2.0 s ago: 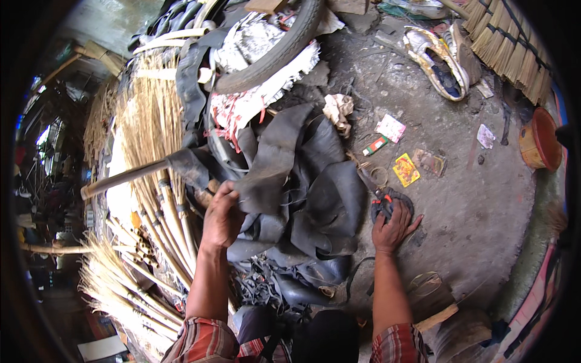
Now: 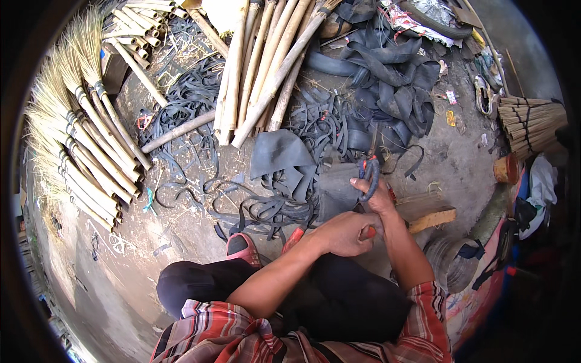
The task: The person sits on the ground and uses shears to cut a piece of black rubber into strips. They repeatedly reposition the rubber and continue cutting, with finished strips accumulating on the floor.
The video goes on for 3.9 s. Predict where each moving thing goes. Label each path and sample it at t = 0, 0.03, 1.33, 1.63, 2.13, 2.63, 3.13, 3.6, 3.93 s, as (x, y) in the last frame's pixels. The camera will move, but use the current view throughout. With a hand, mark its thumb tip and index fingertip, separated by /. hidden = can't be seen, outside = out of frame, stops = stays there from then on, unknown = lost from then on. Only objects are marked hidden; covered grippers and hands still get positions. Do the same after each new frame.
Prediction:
black rubber sheet: (340, 191) (342, 194) (359, 257) (376, 263) (340, 238) (254, 165) (277, 181) (291, 200) (285, 197)
shears with wrapped handles: (372, 161) (375, 162) (442, 315) (465, 267) (454, 247) (325, 285) (328, 299) stops
left hand: (368, 237)/(375, 231) (371, 241)/(376, 236) (255, 163)/(306, 140) (319, 184)/(347, 203) (350, 238)/(353, 214) (270, 186)/(267, 149) (296, 205)/(294, 167) (308, 224)/(313, 181) (310, 221)/(310, 175)
right hand: (354, 178)/(357, 173) (356, 180)/(361, 175) (405, 308)/(425, 280) (415, 255)/(432, 227) (415, 241)/(412, 224) (328, 271)/(315, 260) (320, 291)/(316, 271) (326, 279)/(320, 267) (313, 283)/(316, 266)

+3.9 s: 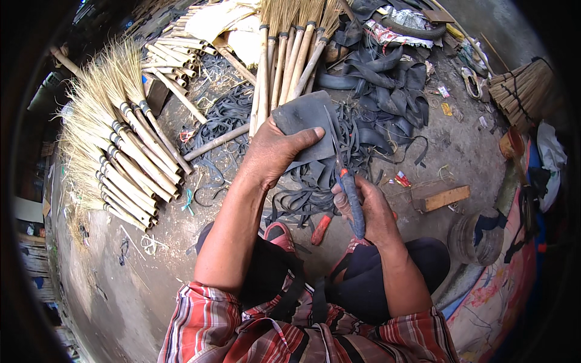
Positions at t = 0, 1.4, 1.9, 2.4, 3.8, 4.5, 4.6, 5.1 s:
black rubber sheet: (306, 123) (323, 151) (326, 148) (332, 141) (320, 150) (312, 140) (311, 120) (311, 123)
shears with wrapped handles: (344, 172) (355, 170) (355, 165) (362, 161) (348, 171) (339, 171) stops
left hand: (322, 132)/(320, 111) (319, 121)/(320, 115) (344, 140)/(334, 123) (350, 151)/(342, 133) (329, 126)/(326, 118) (321, 126)/(316, 114) (327, 136)/(318, 116) (323, 130)/(312, 109)
right hand: (333, 194)/(336, 191) (339, 194)/(344, 194) (338, 185)/(344, 188) (345, 181)/(349, 186) (333, 193)/(339, 195) (327, 197)/(338, 190) (331, 193)/(344, 186) (326, 198)/(349, 193)

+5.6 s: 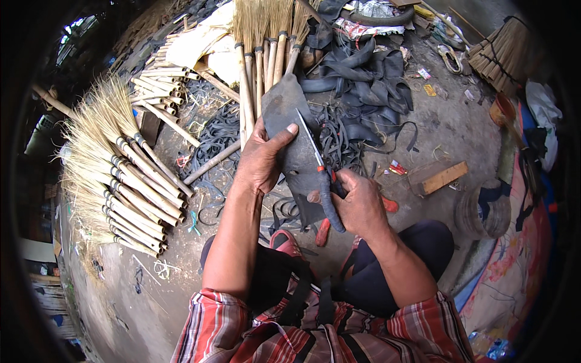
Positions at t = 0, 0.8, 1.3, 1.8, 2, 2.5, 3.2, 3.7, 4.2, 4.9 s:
black rubber sheet: (296, 143) (289, 132) (292, 145) (297, 135) (304, 146) (308, 150) (346, 165) (302, 136) (263, 116) (268, 118)
shears with wrapped handles: (323, 170) (320, 168) (321, 168) (325, 161) (329, 155) (348, 141) (418, 125) (356, 143) (327, 170) (322, 178)
left hand: (297, 128)/(287, 108) (300, 133)/(289, 116) (296, 128)/(287, 112) (309, 140)/(301, 121) (317, 152)/(309, 132) (318, 155)/(312, 139) (335, 197)/(336, 189) (299, 134)/(294, 119) (272, 121)/(255, 106) (282, 129)/(266, 110)
right hand: (312, 196)/(334, 190) (307, 193)/(334, 181) (309, 194)/(336, 189) (310, 184)/(335, 181) (314, 177)/(336, 175) (331, 163)/(337, 162) (392, 132)/(394, 132) (337, 164)/(340, 169) (318, 197)/(321, 191) (318, 206)/(317, 201)

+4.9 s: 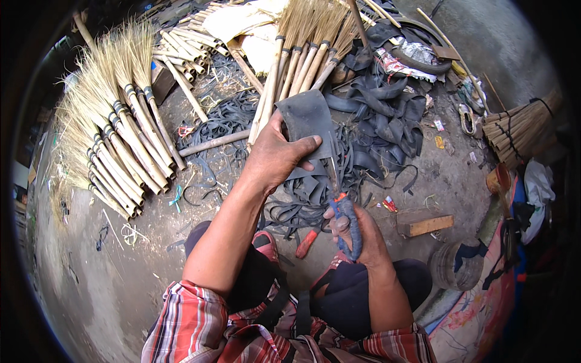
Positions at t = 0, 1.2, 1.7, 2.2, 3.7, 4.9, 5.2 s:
black rubber sheet: (309, 123) (322, 143) (328, 158) (330, 164) (330, 168) (323, 139) (325, 161)
shears with wrapped handles: (340, 197) (348, 192) (350, 191) (351, 188) (351, 184) (343, 187) (345, 189)
left hand: (321, 138)/(307, 114) (340, 147)/(332, 132) (343, 149)/(337, 138) (345, 150)/(340, 140) (342, 153)/(335, 128) (336, 151)/(328, 126) (336, 150)/(327, 123)
right hand: (330, 222)/(327, 216) (329, 213)/(337, 213) (332, 212)/(338, 212) (333, 208)/(338, 207) (331, 203)/(340, 203) (322, 209)/(351, 201) (327, 213)/(349, 213)

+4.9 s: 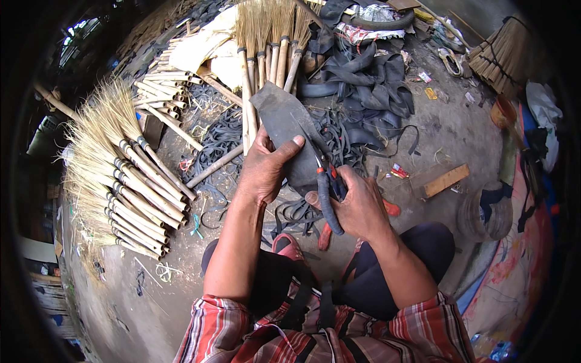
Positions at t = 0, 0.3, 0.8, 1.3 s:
black rubber sheet: (289, 132) (299, 152) (282, 121) (285, 123)
right hand: (308, 198)/(337, 182) (314, 200)/(341, 195) (313, 203)/(343, 191) (311, 199)/(342, 182)

